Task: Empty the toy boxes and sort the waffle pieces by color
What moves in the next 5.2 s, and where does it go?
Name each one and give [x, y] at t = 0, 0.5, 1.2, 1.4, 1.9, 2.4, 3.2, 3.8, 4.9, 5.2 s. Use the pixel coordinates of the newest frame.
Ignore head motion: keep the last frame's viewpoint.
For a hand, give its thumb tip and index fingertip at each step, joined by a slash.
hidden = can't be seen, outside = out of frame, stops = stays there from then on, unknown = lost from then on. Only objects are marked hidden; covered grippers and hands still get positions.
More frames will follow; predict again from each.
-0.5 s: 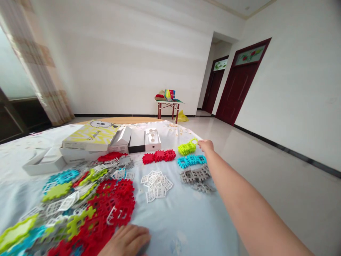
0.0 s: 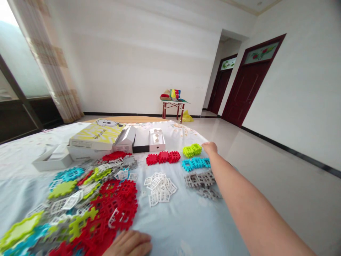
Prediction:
lime green waffle frame piece: [196, 148] [190, 151] hidden hidden hidden hidden hidden hidden hidden hidden
red waffle piece: hidden hidden hidden hidden [130, 201] [127, 212] [158, 157] hidden hidden hidden
small white window piece: [116, 218] [116, 218] [116, 218] [116, 218] [116, 218] [116, 218] [116, 218] [116, 218] [148, 184] hidden
right hand: [202, 146]/[202, 146] [192, 151]/[191, 149] [144, 189]/[142, 185] [131, 213]/[130, 205] [132, 203]/[132, 199] [122, 231]/[132, 209] [158, 164]/[156, 152] [127, 198]/[124, 190] [144, 189]/[144, 180] [126, 216]/[127, 200]

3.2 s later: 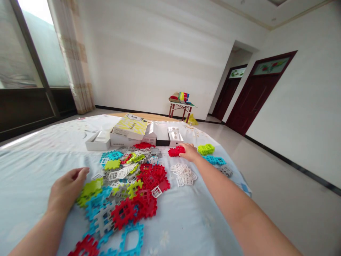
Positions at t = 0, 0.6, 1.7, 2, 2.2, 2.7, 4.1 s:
small white window piece: [157, 191] [157, 191] [176, 168] hidden hidden hidden hidden
blue waffle piece: hidden hidden hidden hidden hidden [156, 161] [150, 187]
small white window piece: hidden hidden hidden hidden hidden [152, 160] [145, 179]
left hand: [88, 169]/[87, 171] [98, 168]/[96, 170] [101, 170]/[99, 171] [103, 170]/[102, 171] stops
right hand: [180, 155]/[178, 145] [163, 175]/[160, 169] [175, 171]/[173, 164] [162, 188]/[160, 177] [159, 191]/[156, 178] [157, 164]/[155, 157] [147, 179]/[149, 176]

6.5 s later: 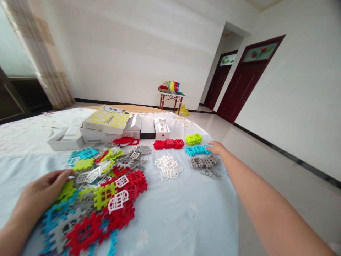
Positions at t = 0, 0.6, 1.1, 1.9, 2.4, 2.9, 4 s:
red waffle piece: hidden hidden [139, 181] [139, 179] [140, 180] [179, 141] hidden
right hand: [207, 148]/[208, 144] [207, 151]/[207, 145] [170, 152]/[169, 147] [136, 188]/[135, 177] [139, 186]/[137, 175] [178, 144]/[180, 139] [126, 174]/[125, 166]

